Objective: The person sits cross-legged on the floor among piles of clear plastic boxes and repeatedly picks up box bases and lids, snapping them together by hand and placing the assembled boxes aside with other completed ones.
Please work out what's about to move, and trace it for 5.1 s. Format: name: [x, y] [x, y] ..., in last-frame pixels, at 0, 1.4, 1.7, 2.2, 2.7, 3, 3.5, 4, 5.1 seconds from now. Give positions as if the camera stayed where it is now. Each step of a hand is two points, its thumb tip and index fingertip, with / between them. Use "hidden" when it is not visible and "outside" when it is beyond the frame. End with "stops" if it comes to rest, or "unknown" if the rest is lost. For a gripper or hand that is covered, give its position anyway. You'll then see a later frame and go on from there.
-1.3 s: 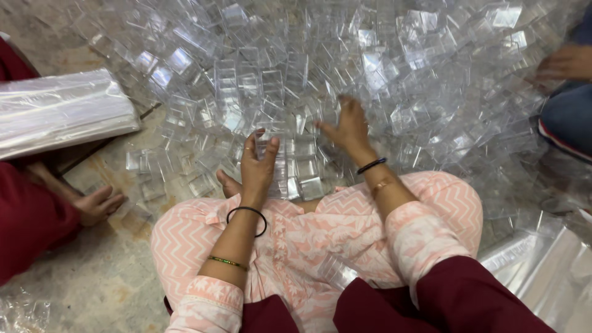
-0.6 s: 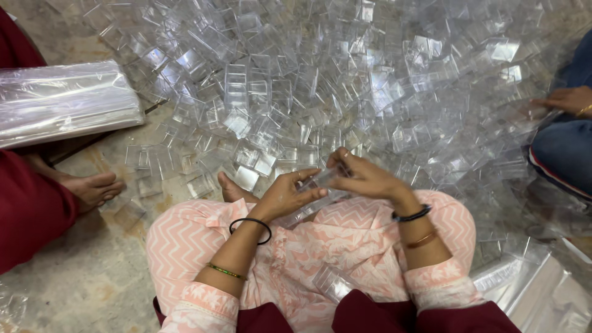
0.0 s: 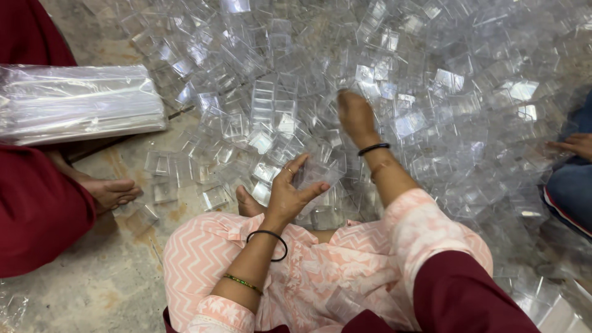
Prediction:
long stack of clear plastic boxes: [313, 179] [291, 257] [271, 245] [241, 244] [261, 254] [271, 250] [282, 253] [304, 284] [294, 298]
small bunch of clear plastic boxes: [345, 305] [312, 318] outside [261, 328] [295, 287] [312, 284] hidden hidden hidden
left hand: [327, 185]/[307, 154] [287, 231]/[297, 225] [236, 220]/[275, 216] [218, 220]/[257, 206] [216, 226]/[247, 208] [226, 227]/[239, 213] [266, 226]/[262, 204] [329, 275]/[315, 227] [316, 279]/[305, 237]
right hand: [336, 94]/[337, 93] outside/[308, 310] outside/[291, 324] outside/[257, 308] [296, 288]/[293, 252] [299, 277]/[302, 249] [293, 293]/[304, 258] [346, 227]/[338, 225] [374, 265]/[389, 219]

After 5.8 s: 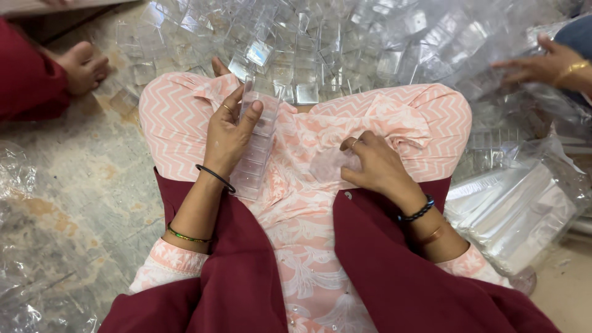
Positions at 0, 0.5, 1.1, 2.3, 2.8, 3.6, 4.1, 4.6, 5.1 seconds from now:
long stack of clear plastic boxes: [254, 145] [254, 148] [257, 154] [277, 164] [272, 156] [286, 164] [266, 153] [267, 154] [240, 146]
short stack of clear plastic boxes: [330, 166] [316, 173] [328, 165] stops
clear plastic box: hidden hidden hidden hidden [314, 64] [322, 110] [281, 111] hidden hidden
clear plastic box: hidden hidden hidden hidden hidden hidden hidden [329, 64] [316, 83]
left hand: [258, 105]/[251, 85] [258, 105]/[249, 88] [252, 111]/[264, 110] [315, 139]/[304, 91] [285, 102]/[287, 88] [310, 142]/[303, 108] [279, 116]/[270, 70] [279, 104]/[272, 70] [219, 102]/[210, 65]
right hand: [342, 172]/[342, 151] [317, 191]/[315, 161] [331, 135]/[339, 101] [308, 113]/[297, 114] [305, 69]/[296, 55] [329, 104]/[328, 99] [341, 54]/[328, 42] [319, 89]/[320, 59] [289, 105]/[306, 89]

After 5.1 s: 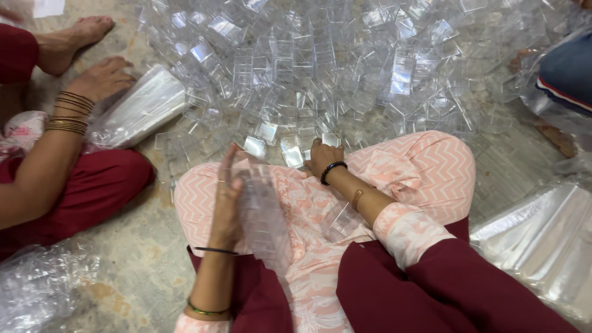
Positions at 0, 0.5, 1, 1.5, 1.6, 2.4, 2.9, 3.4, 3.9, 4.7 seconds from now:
long stack of clear plastic boxes: [262, 215] [300, 222] [279, 211] [283, 207] [282, 206] [289, 217] [281, 234] [295, 230] [263, 224] [263, 224]
clear plastic box: [326, 141] [328, 175] [284, 146] [291, 147] [292, 146] [305, 153] [356, 120] [330, 188] [326, 198] [338, 178]
clear plastic box: hidden hidden hidden hidden hidden [293, 180] [262, 176] [247, 171] [273, 183] [284, 176]
left hand: [239, 184]/[231, 151] [318, 220]/[302, 174] [258, 162]/[290, 160] [293, 180]/[281, 162] [291, 177]/[285, 164] [290, 180]/[293, 169] [263, 175]/[276, 171] [247, 172]/[282, 184] [275, 184]/[255, 159] [289, 180]/[278, 165]
right hand: [305, 164]/[318, 147] [348, 192]/[347, 181] [302, 154]/[289, 132] [297, 158]/[295, 135] [299, 167]/[298, 135] [308, 161]/[317, 136] [371, 125]/[372, 110] [322, 204]/[335, 176] [318, 218]/[324, 197] [327, 210]/[353, 189]

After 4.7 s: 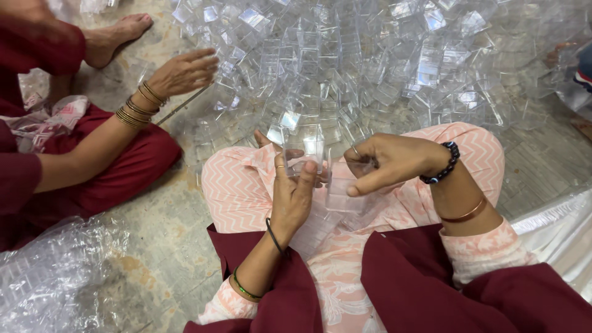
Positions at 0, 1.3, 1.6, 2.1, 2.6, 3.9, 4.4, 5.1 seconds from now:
long stack of clear plastic boxes: [321, 215] [321, 215] [321, 215] [321, 215] [321, 215] [321, 215] [278, 200] [287, 208]
short stack of clear plastic boxes: [360, 210] [360, 210] [346, 217] [343, 213] [326, 215] [349, 219] stops
clear plastic box: [359, 165] [387, 182] hidden hidden hidden hidden hidden hidden
left hand: [310, 165]/[299, 152] [299, 154]/[301, 140] [288, 152]/[292, 138] [275, 151]/[284, 140] [263, 149]/[274, 139] [255, 142]/[268, 134] [258, 149]/[268, 136] [288, 183]/[290, 162]
right hand: [347, 195]/[373, 176] [378, 197]/[385, 163] [354, 207]/[356, 177] [360, 192]/[359, 172] [316, 204]/[322, 170] [357, 226]/[349, 203] [351, 208]/[338, 178] [355, 153]/[362, 114]

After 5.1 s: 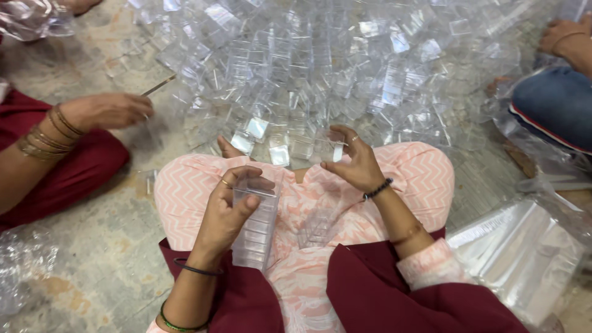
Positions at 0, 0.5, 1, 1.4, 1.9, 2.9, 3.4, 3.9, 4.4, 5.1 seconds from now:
long stack of clear plastic boxes: [255, 227] [278, 233] [294, 220] [310, 199] [317, 195] [315, 190] [318, 188] [318, 190] [317, 191] [321, 184]
clear plastic box: [328, 150] [326, 170] [328, 168] [354, 155] hidden hidden hidden hidden hidden hidden
left hand: [257, 198]/[258, 174] [307, 211]/[297, 177] [275, 271]/[246, 232] [277, 236]/[255, 210] [254, 184]/[261, 191] [254, 181]/[263, 196] [255, 181]/[261, 199] [258, 181]/[260, 197] [258, 180]/[262, 194] [247, 169]/[271, 191]
right hand: [323, 165]/[331, 126] [339, 193]/[339, 142] [342, 168]/[341, 152] [385, 155]/[371, 143] [397, 170]/[381, 157] [361, 180]/[367, 167] [351, 188]/[364, 168] [339, 204]/[328, 195] [311, 201]/[323, 182] [360, 185]/[362, 148]

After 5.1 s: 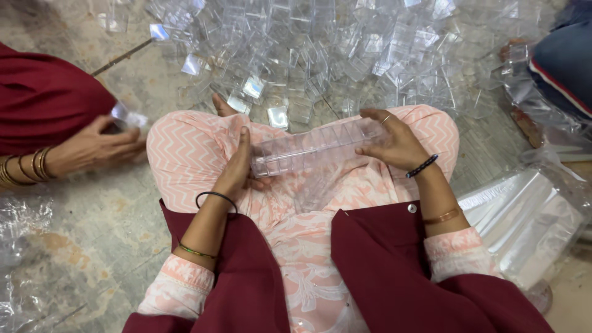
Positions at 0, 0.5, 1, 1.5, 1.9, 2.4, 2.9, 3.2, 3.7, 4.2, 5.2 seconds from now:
long stack of clear plastic boxes: [319, 146] [311, 144] [312, 159] [308, 167] [168, 149] [123, 184] [132, 169] stops
clear plastic box half: hidden hidden hidden hidden hidden hidden [323, 105] [308, 112] [306, 112] [314, 121] [326, 110]
clear plastic box half: hidden hidden hidden hidden hidden hidden hidden hidden hidden [202, 92] [303, 118]
left hand: [243, 132]/[269, 156] [239, 130]/[268, 160] [229, 141]/[256, 138] [265, 171]/[275, 170] [176, 175]/[176, 180] [132, 194]/[119, 199] [226, 97]/[197, 101] [234, 104]/[204, 101] [225, 73]/[196, 58] [218, 102]/[180, 81] [304, 135]/[298, 99]
right hand: [359, 151]/[363, 112] [371, 130]/[372, 105] [370, 139]/[369, 114] [366, 119]/[363, 116] [351, 65]/[355, 46] [306, 124]/[305, 105] [315, 119]/[324, 88] [302, 125]/[311, 96] [301, 121]/[310, 98] [314, 129]/[321, 107] [333, 116]/[325, 95]

